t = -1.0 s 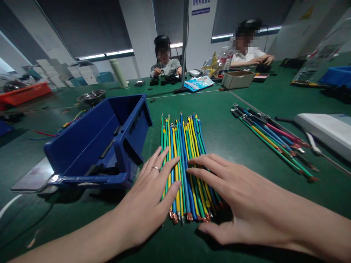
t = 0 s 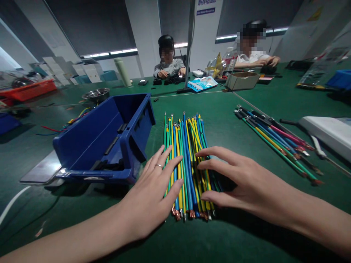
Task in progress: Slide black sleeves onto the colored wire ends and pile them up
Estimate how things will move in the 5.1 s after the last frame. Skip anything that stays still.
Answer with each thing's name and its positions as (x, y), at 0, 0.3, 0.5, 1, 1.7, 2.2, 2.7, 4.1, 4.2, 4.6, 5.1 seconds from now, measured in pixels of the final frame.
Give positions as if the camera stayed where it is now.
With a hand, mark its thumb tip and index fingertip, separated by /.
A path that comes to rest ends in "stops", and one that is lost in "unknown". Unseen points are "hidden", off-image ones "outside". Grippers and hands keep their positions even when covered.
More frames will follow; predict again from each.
green-yellow wire with ring terminal: (199, 155) (217, 145) (222, 153) (229, 155) (221, 161) (226, 161) (238, 153) (232, 162) (234, 158) (230, 145) (224, 150)
left hand: (181, 180)/(182, 159) (180, 179)/(181, 159) (181, 179)/(182, 159) (181, 179)/(182, 159) (197, 209)/(197, 166) (192, 198)/(194, 164) (189, 196)/(191, 162) (173, 172)/(182, 160) (173, 171)/(182, 160) (172, 173)/(178, 154) (173, 175)/(175, 148)
right hand: (203, 196)/(197, 172) (210, 166)/(210, 153) (212, 157)/(215, 153) (218, 149)/(231, 157) (214, 156)/(208, 147) (219, 152)/(214, 137) (229, 150)/(224, 138) (217, 151)/(208, 146) (221, 148)/(209, 145) (226, 149)/(212, 149) (221, 158)/(218, 157)

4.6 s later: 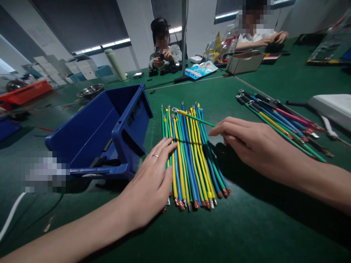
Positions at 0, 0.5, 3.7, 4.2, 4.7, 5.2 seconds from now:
green-yellow wire with ring terminal: (231, 132) (225, 138) (240, 136) (246, 125) (244, 135) (234, 140)
black sleeve: hidden hidden hidden (142, 139) (172, 150) (166, 148)
left hand: (172, 165)/(177, 146) (172, 167)/(173, 139) unknown
right hand: (227, 137)/(212, 138) (222, 146)/(218, 146) (224, 142)/(222, 143) (231, 128)/(229, 128) (228, 140)/(233, 140) (222, 146)/(225, 144)

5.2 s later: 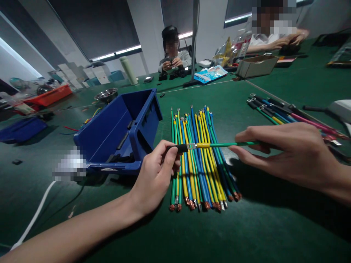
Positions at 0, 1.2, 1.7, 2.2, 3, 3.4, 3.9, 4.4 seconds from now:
green-yellow wire with ring terminal: (246, 144) (246, 149) (246, 146) (245, 147) (245, 147) (245, 151) stops
black sleeve: (178, 149) (178, 155) (180, 154) (178, 152) (178, 152) (183, 157) (183, 158) (187, 161)
left hand: (179, 148)/(180, 156) (176, 153)/(180, 163) (183, 156)/(188, 155) (184, 153)/(190, 150) (182, 155)/(189, 146) (188, 160)/(195, 152) (189, 160)/(196, 154) (192, 167)/(198, 157)
right hand: (233, 149)/(237, 148) (233, 154)/(238, 153) (232, 151)/(236, 149) (231, 152)/(236, 150) (232, 151)/(236, 149) (231, 157)/(231, 156) (232, 153)/(232, 152) (230, 157)/(229, 156)

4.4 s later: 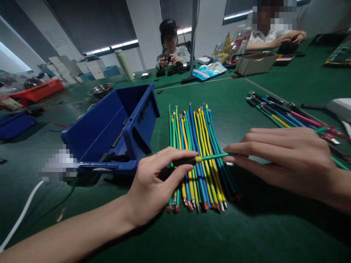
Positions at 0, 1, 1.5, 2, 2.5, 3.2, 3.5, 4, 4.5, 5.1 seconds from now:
black sleeve: (185, 161) (196, 156) (199, 160) (198, 160) (200, 162) (199, 160) (200, 161) (197, 161) (199, 162) (205, 156)
left hand: (190, 167)/(197, 156) (185, 163)/(186, 156) (188, 166)/(188, 159) (189, 166)/(196, 157) (191, 170)/(195, 160) (189, 167)/(194, 158) (190, 168)/(194, 157) (189, 169)/(192, 160) (189, 170)/(192, 161) (188, 163)/(186, 155)
right hand: (230, 156)/(229, 155) (231, 154)/(233, 153) (230, 157)/(229, 157) (231, 157)/(226, 156) (228, 158)/(226, 159) (230, 156)/(226, 155) (229, 156)/(226, 155) (226, 160)/(220, 157) (229, 157)/(222, 156) (238, 156)/(217, 153)

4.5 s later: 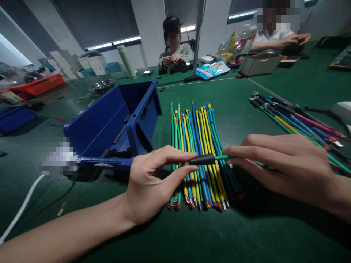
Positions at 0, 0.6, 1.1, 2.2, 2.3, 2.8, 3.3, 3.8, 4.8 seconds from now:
green-yellow wire with ring terminal: (249, 156) (252, 153) (256, 167) (252, 172) (252, 171) (255, 167) (253, 162) (253, 162) (249, 155)
black sleeve: (202, 160) (209, 154) (209, 168) (206, 174) (205, 174) (205, 169) (209, 166) (208, 165) (201, 159)
left hand: (192, 168)/(196, 159) (192, 161)/(190, 153) (192, 168)/(192, 182) (191, 172)/(188, 193) (191, 172)/(184, 195) (195, 168)/(178, 187) (195, 166)/(183, 186) (192, 165)/(190, 186) (186, 160)/(179, 180)
right hand: (233, 157)/(226, 155) (242, 156)/(221, 152) (229, 169)/(211, 159) (225, 176)/(211, 167) (224, 177)/(215, 171) (230, 170)/(217, 169) (233, 168)/(219, 159) (231, 166)/(220, 160) (233, 159)/(229, 158)

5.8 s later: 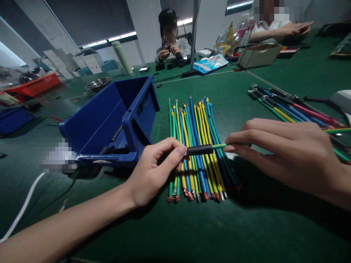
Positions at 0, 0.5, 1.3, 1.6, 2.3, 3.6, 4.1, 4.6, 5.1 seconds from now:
green-yellow wire with ring terminal: (250, 142) (247, 145) (248, 141) (248, 143) (248, 144) (248, 143) (251, 143) (241, 121) (244, 149)
black sleeve: (200, 150) (202, 152) (202, 150) (202, 150) (201, 152) (201, 151) (202, 151) (203, 110) (229, 109)
left hand: (184, 146)/(182, 166) (183, 150)/(187, 163) (187, 154)/(189, 161) (187, 153)/(190, 161) (187, 154)/(190, 163) (187, 155)/(191, 165) (187, 155)/(189, 167) (182, 147)/(187, 140) (195, 166)/(202, 147)
right hand: (232, 145)/(231, 146) (229, 147)/(228, 150) (224, 150)/(212, 146) (227, 152)/(216, 149) (227, 153)/(213, 151) (228, 149)/(212, 146) (228, 149)/(214, 147) (237, 125)/(234, 110) (231, 131)/(225, 115)

